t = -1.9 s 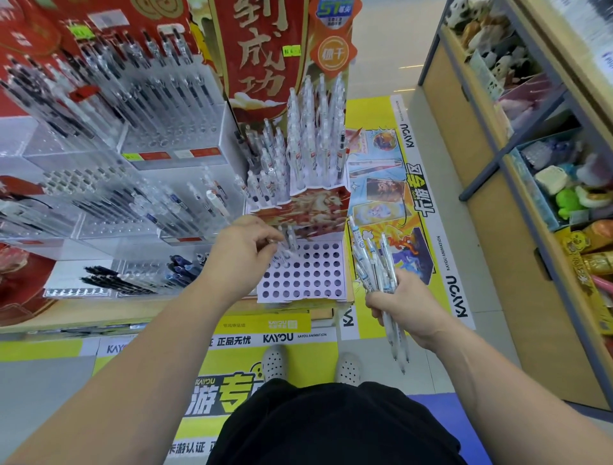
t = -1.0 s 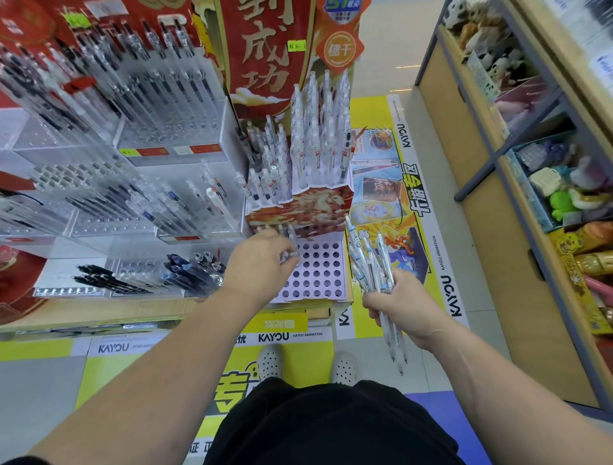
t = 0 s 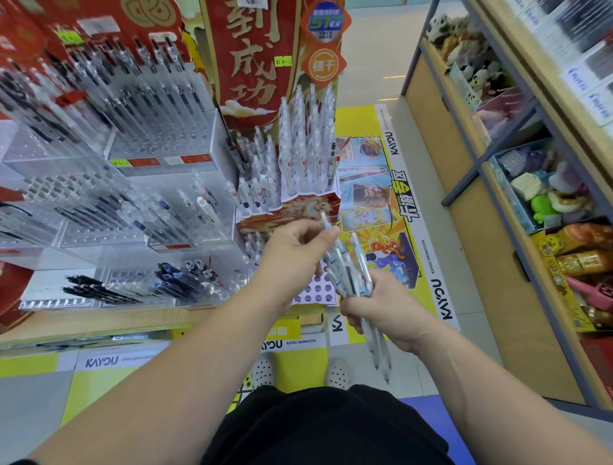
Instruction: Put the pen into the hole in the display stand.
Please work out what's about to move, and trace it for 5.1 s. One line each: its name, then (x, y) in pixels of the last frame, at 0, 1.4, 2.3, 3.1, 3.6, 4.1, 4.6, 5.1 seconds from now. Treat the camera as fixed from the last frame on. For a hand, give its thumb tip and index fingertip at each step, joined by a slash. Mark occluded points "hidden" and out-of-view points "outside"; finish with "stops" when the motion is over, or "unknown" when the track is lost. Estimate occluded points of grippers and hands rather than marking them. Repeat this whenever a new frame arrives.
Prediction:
bunch of white pens: (356, 288) (348, 295) (350, 290) (351, 292) (348, 290) (343, 296) (350, 296) (353, 298)
white gel pen: (336, 251) (237, 268) (244, 266) (246, 270) (247, 270) hidden hidden hidden
white gel pen: hidden hidden hidden hidden hidden (318, 270) (322, 265) (255, 251)
left hand: (334, 227)/(333, 235) (230, 266)/(235, 261) (237, 264)/(244, 256) (249, 267)/(239, 261) (252, 269)/(244, 265) (312, 240)/(312, 251) (309, 227)/(306, 227) (246, 228)/(235, 236)
right hand: (341, 308)/(345, 295) (339, 310)/(336, 298) (340, 302)/(340, 291) (341, 305)/(340, 293) (338, 305)/(336, 294) (327, 311)/(329, 300) (338, 314)/(341, 304) (340, 310)/(343, 301)

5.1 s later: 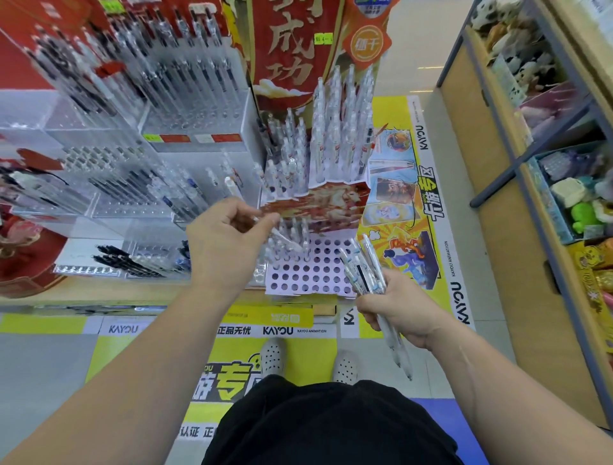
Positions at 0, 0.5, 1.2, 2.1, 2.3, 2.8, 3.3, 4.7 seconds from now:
bunch of white pens: (374, 292) (382, 292) (382, 292) (379, 288) (375, 285) (387, 282) (388, 290) (390, 286)
white gel pen: (280, 236) (273, 249) (279, 253) (280, 254) hidden hidden hidden hidden
white gel pen: hidden hidden hidden hidden hidden (366, 255) (348, 236) (284, 252)
left hand: (273, 212)/(261, 219) (273, 240)/(259, 250) (282, 243)/(267, 250) (287, 249)/(281, 247) (306, 232)/(294, 232) (371, 247)/(368, 252) (338, 209)/(339, 219) (301, 255)/(283, 246)
right hand: (359, 303)/(364, 295) (367, 305)/(369, 295) (367, 307)/(369, 294) (364, 303)/(364, 289) (359, 297)/(361, 285) (360, 288)/(363, 278) (360, 293)/(367, 285) (366, 286)/(373, 279)

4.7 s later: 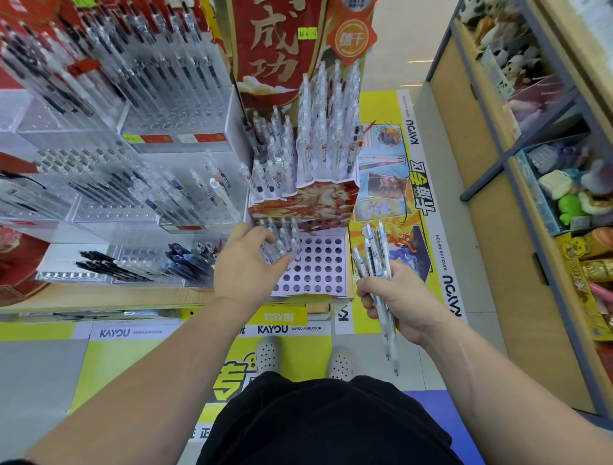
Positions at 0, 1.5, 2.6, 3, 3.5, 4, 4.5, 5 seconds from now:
bunch of white pens: (380, 285) (389, 276) (388, 281) (388, 282) (381, 282) (383, 276) (366, 278) (365, 280)
white gel pen: hidden (359, 266) (284, 257) (282, 257) hidden hidden hidden hidden
white gel pen: hidden hidden hidden hidden hidden (359, 270) (256, 250) (248, 264)
left hand: (290, 255)/(272, 247) (348, 239)/(346, 246) (288, 251)/(280, 266) (283, 254)/(280, 265) (298, 249)/(286, 248) (344, 233)/(350, 237) (237, 226)/(249, 227) (245, 258)/(247, 255)
right hand: (357, 285)/(364, 278) (361, 265)/(363, 263) (361, 267)/(369, 263) (361, 269)/(367, 265) (353, 274)/(366, 272) (351, 258)/(359, 267) (337, 259)/(345, 267) (337, 260)/(345, 268)

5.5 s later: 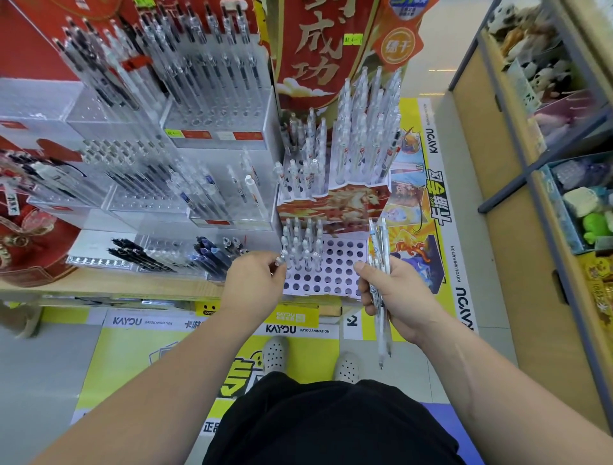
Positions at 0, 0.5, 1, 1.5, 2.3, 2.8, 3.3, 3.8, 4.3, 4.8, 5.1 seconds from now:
bunch of white pens: (380, 286) (379, 288) (382, 291) (371, 281) (384, 272) (397, 277) (396, 279) (395, 282) (401, 254) (417, 268) (413, 270)
white gel pen: hidden hidden (372, 285) (349, 285) (347, 269) (294, 257) (282, 267) (286, 269) hidden hidden hidden
white gel pen: hidden hidden hidden hidden hidden hidden hidden hidden (376, 308) (380, 302) (365, 286)
left hand: (279, 264)/(272, 279) (292, 256)/(274, 244) (367, 270)/(362, 273) (327, 260)/(332, 252) (323, 250)/(332, 249) (288, 245)/(290, 253) (290, 265)/(290, 252) (293, 270)/(295, 256) (384, 283)/(369, 297) (383, 295)/(382, 300) (362, 287)/(363, 286)
right hand: (356, 263)/(363, 272) (349, 273)/(359, 278) (350, 284)/(349, 286) (344, 265)/(346, 276) (363, 249)/(370, 263) (378, 257)/(380, 266) (376, 258)/(377, 268) (375, 262)/(377, 272) (385, 231)/(385, 250) (402, 236)/(397, 255) (384, 253)/(389, 255)

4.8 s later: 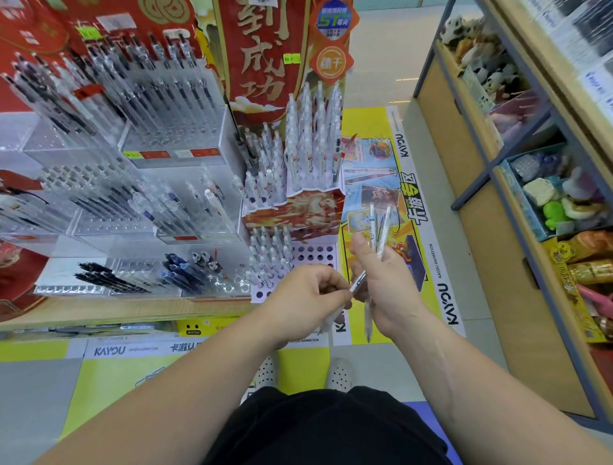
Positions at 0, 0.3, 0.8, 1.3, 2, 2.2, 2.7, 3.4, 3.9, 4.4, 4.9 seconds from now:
bunch of white pens: (374, 264) (371, 266) (332, 264) (356, 268) (360, 270) (361, 271) (357, 283) (362, 280) (344, 266) (345, 255) (337, 252)
white gel pen: (343, 299) (328, 286) (304, 293) (260, 265) (270, 266) (270, 266) (266, 271) (268, 273) hidden hidden hidden
white gel pen: hidden hidden hidden hidden hidden hidden hidden hidden (344, 285) (341, 287) (293, 275)
left hand: (346, 292)/(346, 297) (326, 288)/(327, 286) (301, 260)/(310, 260) (255, 252)/(258, 247) (265, 259)/(267, 249) (265, 260)/(267, 251) (262, 263)/(264, 252) (274, 275)/(270, 263) (332, 251)/(325, 251) (340, 259)/(333, 238) (280, 249)/(282, 250)
right hand: (355, 234)/(356, 253) (343, 253)/(349, 254) (302, 268)/(307, 270) (329, 262)/(331, 265) (336, 262)/(340, 268) (337, 262)/(339, 267) (338, 278)/(336, 283) (344, 268)/(343, 272) (337, 248)/(327, 263) (336, 241)/(318, 244) (331, 255)/(319, 269)

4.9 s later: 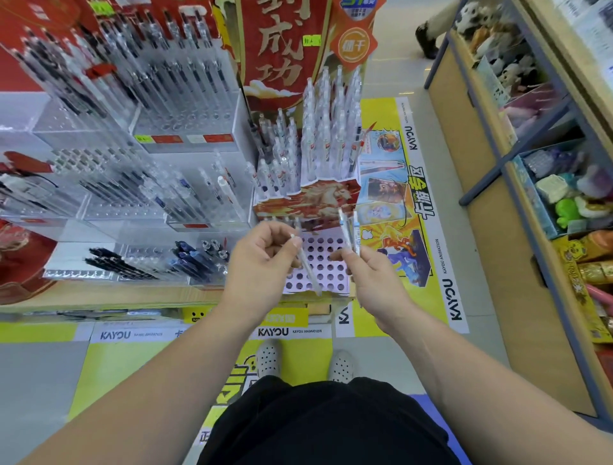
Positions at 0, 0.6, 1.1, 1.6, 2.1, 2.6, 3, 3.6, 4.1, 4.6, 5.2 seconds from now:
bunch of white pens: (351, 244) (346, 257) (343, 260) (314, 260) hidden hidden hidden hidden hidden hidden hidden
white gel pen: (306, 266) (254, 272) (268, 275) hidden hidden hidden hidden hidden hidden hidden hidden
white gel pen: hidden hidden hidden (306, 260) (278, 259) (265, 273) (267, 277) (268, 275) (266, 277) hidden hidden
white gel pen: hidden hidden hidden hidden (346, 249) (335, 262) (332, 259) (301, 269) (292, 276) (290, 278) (280, 273)
left hand: (294, 240)/(296, 240) (251, 260)/(246, 261) (264, 273)/(260, 279) (289, 237)/(295, 242) (259, 233)/(256, 241) (262, 263)/(255, 272) (274, 275)/(263, 275) (276, 273)/(270, 273) (279, 277)/(271, 272) (272, 282)/(265, 269) (283, 279)/(278, 271)
right hand: (345, 247)/(332, 261) (338, 258)/(334, 268) (340, 257)/(330, 271) (309, 261)/(297, 268) (339, 253)/(331, 258) (335, 243)/(328, 244) (331, 241)/(329, 243) (305, 271)/(306, 263) (293, 276)/(294, 265) (290, 284)/(296, 281) (285, 273)/(287, 272)

